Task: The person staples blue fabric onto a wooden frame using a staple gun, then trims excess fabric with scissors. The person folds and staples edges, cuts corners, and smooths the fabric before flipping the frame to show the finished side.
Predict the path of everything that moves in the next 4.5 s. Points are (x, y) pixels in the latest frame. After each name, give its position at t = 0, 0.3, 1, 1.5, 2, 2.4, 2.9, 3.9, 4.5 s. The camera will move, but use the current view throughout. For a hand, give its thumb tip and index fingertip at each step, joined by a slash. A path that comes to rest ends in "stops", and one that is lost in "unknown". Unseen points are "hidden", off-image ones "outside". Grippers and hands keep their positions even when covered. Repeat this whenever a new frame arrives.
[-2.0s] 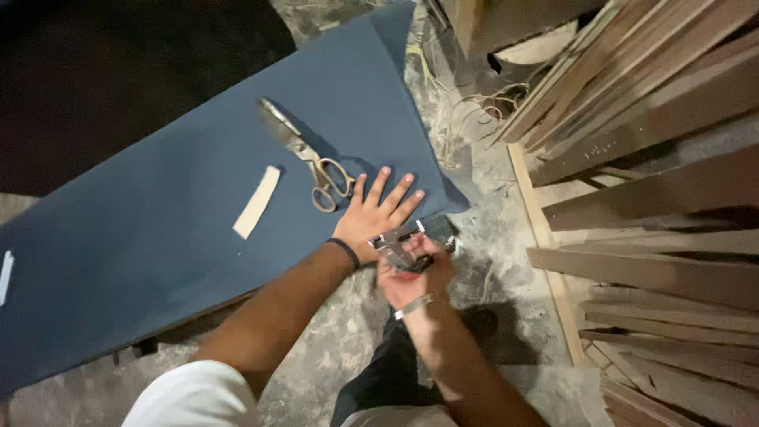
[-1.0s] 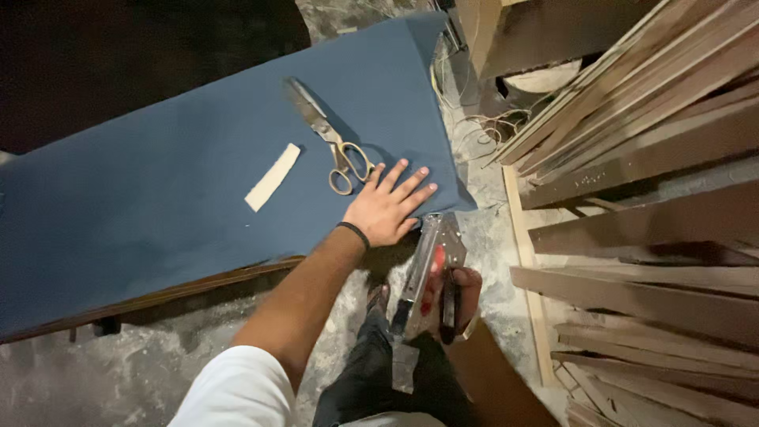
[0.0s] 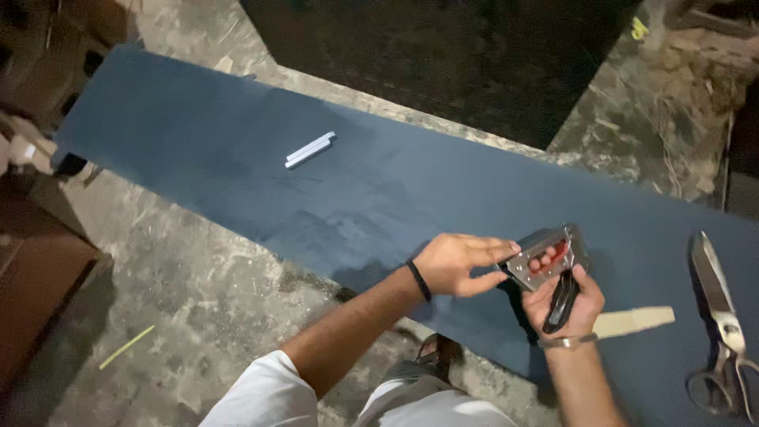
metal staple gun with red and black handle: (546, 261) (534, 261) (540, 261) (535, 268) (544, 298) (542, 299) (539, 308) (540, 326) (569, 335)
long staple strip: hidden hidden hidden (447, 192) (463, 211) (455, 216) stops
medium staple strip: hidden hidden hidden hidden hidden (437, 212) (498, 256) hidden hidden
left hand: (501, 279)/(516, 248) (495, 274)/(503, 249) (320, 156)/(314, 145) (434, 197)/(430, 197) (436, 214)/(441, 208) (423, 210)/(443, 208) (504, 239)/(516, 236) (542, 291)/(553, 274) (521, 259)/(534, 281)
right hand: (581, 270)/(563, 248) (568, 271)/(552, 250) (566, 277)/(553, 255) (558, 283)/(540, 260) (568, 316)/(555, 289) (564, 315)/(547, 289) (564, 327)/(554, 295) (566, 342)/(547, 304) (591, 358)/(578, 331)

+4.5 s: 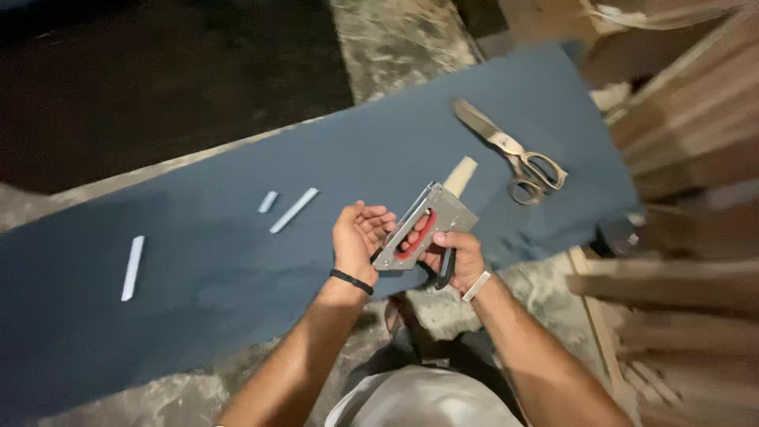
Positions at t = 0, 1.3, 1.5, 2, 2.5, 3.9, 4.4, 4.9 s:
metal staple gun with red and black handle: (422, 231) (630, 239) (619, 237) (641, 270) (551, 278) (553, 256) (563, 275) (567, 259)
large brass-handled scissors: (509, 147) (509, 147) (509, 147) (509, 147) (467, 140) stops
cream fabric strip: (459, 177) (459, 177) (459, 177) (459, 177) (443, 185) (478, 192) (363, 294) (363, 294)
left hand: (356, 205)/(377, 213) (600, 239)/(617, 200) (601, 237)/(618, 199) (601, 222)/(617, 190) (492, 211)/(496, 190) (559, 238)/(587, 207) (540, 233)/(581, 212) (549, 230)/(584, 210)
right hand: (440, 235)/(422, 224) (658, 238)/(639, 229) (638, 235)/(633, 234) (670, 265)/(645, 259) (540, 272)/(536, 262) (551, 240)/(556, 237) (567, 292)/(552, 261) (583, 242)/(573, 251)

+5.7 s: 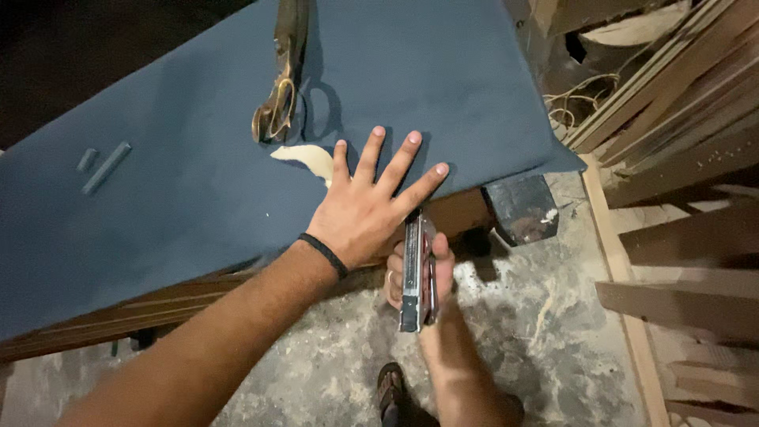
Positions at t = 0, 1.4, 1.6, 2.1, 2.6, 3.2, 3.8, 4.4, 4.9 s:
metal staple gun with red and black handle: (416, 268) (324, 278) (329, 277) (362, 266) (313, 300) (319, 299) (271, 329) (281, 310) (258, 318)
left hand: (411, 217)/(445, 166) (257, 204)/(250, 154) (266, 221)/(273, 173) (307, 259)/(320, 205) (306, 247)/(320, 201) (310, 253)/(317, 202) (245, 272)/(252, 221) (250, 270)/(253, 223) (250, 280)/(246, 223)
right hand: (444, 236)/(428, 262) (290, 259)/(320, 250) (288, 263)/(326, 233) (327, 252)/(346, 241) (331, 331)/(319, 293) (349, 263)/(311, 292) (297, 334)/(279, 315) (300, 277)/(292, 306) (286, 298)/(263, 311)

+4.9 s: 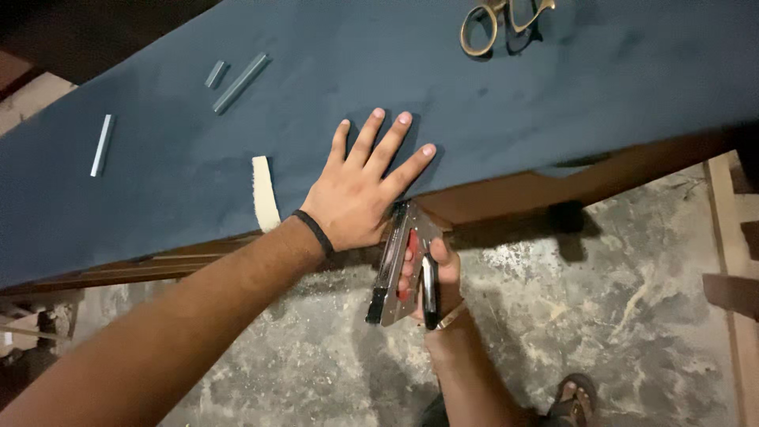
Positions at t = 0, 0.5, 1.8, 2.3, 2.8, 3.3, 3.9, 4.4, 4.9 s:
metal staple gun with red and black handle: (406, 261) (410, 264) (529, 243) (528, 241) (538, 240) (497, 251) (504, 248) (542, 268) outside
left hand: (409, 217)/(430, 145) (402, 222)/(427, 145) (524, 153)/(596, 101) (523, 156)/(588, 103) (520, 164)/(591, 100) (506, 177)/(577, 116) (516, 195)/(572, 116) (527, 195)/(572, 116) (526, 194)/(580, 109)
right hand: (439, 243)/(410, 254) (426, 233)/(423, 259) (589, 221)/(541, 230) (580, 213)/(547, 230) (573, 203)/(558, 237) (550, 227)/(507, 242) (545, 212)/(518, 237) (578, 225)/(568, 264) outside

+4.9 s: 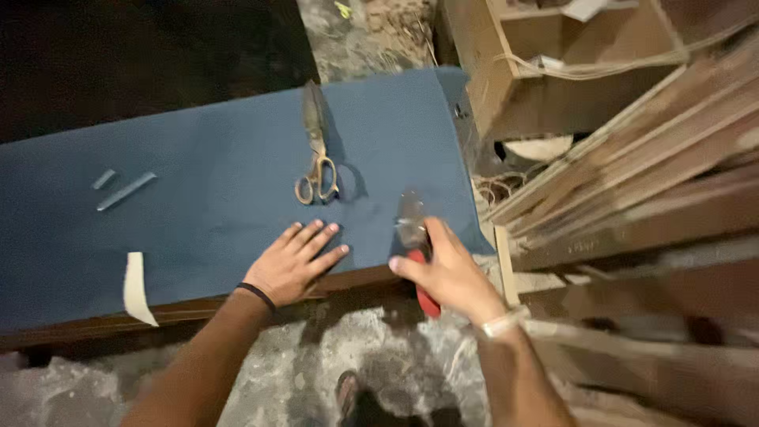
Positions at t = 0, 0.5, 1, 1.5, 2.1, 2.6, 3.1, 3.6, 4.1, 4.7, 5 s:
metal staple gun with red and black handle: (414, 243) (402, 182) (199, 200) stops
large brass-handled scissors: (318, 148) (318, 148) (326, 145) (453, 99) (384, 119) (358, 130) (358, 130) (358, 130) (358, 130) (160, 138) (189, 116)
wooden frame covered in blue fabric: (166, 213) (166, 213) (166, 213) (166, 213) (166, 213) (217, 192) (202, 184) (104, 183) (57, 189) (96, 149) (96, 149)
left hand: (323, 288)/(346, 244) (306, 214)/(303, 206) (332, 150)/(331, 150) (488, 84)/(478, 93) (400, 113)/(378, 122) (397, 252)/(385, 262) (449, 328)/(424, 317) (325, 351)/(309, 349) (248, 379)/(243, 379) (312, 182)/(311, 176) (294, 122)/(295, 128)
right hand: (393, 261)/(414, 228) (374, 214)/(383, 156) (461, 166)/(458, 160) (500, 141)/(497, 150) (427, 124)/(420, 114) (419, 78)/(404, 65) (411, 79)/(398, 72) (298, 98)/(288, 93) (226, 105)/(215, 96) (209, 149)/(185, 140) (228, 104)/(216, 107)

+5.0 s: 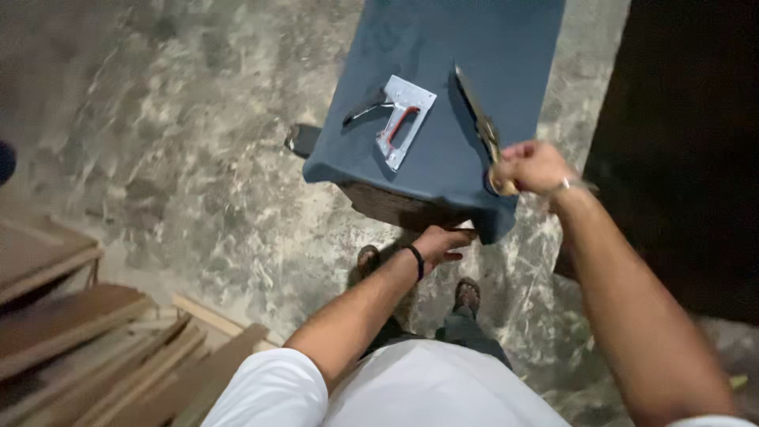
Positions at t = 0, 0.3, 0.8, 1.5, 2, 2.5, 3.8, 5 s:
large brass-handled scissors: (486, 132) (543, 199) (541, 265) (532, 256) (513, 249) (455, 229) (343, 196) (480, 303)
narrow blue fabric strip: hidden hidden hidden (487, 247) (486, 252) (483, 263) (442, 252) (386, 254)
left hand: (471, 236)/(474, 235) (486, 237)/(484, 241) (491, 247)/(488, 248) (497, 249)/(499, 250) (502, 264)/(497, 261) (515, 287)/(494, 292) (469, 322)/(468, 307) (464, 216)/(458, 222)
right hand: (494, 175)/(504, 163) (546, 239)/(553, 240) (570, 302)/(562, 286) (556, 290)/(582, 286) (537, 281)/(558, 278) (475, 257)/(503, 253) (356, 220)/(387, 222) (472, 342)/(482, 337)

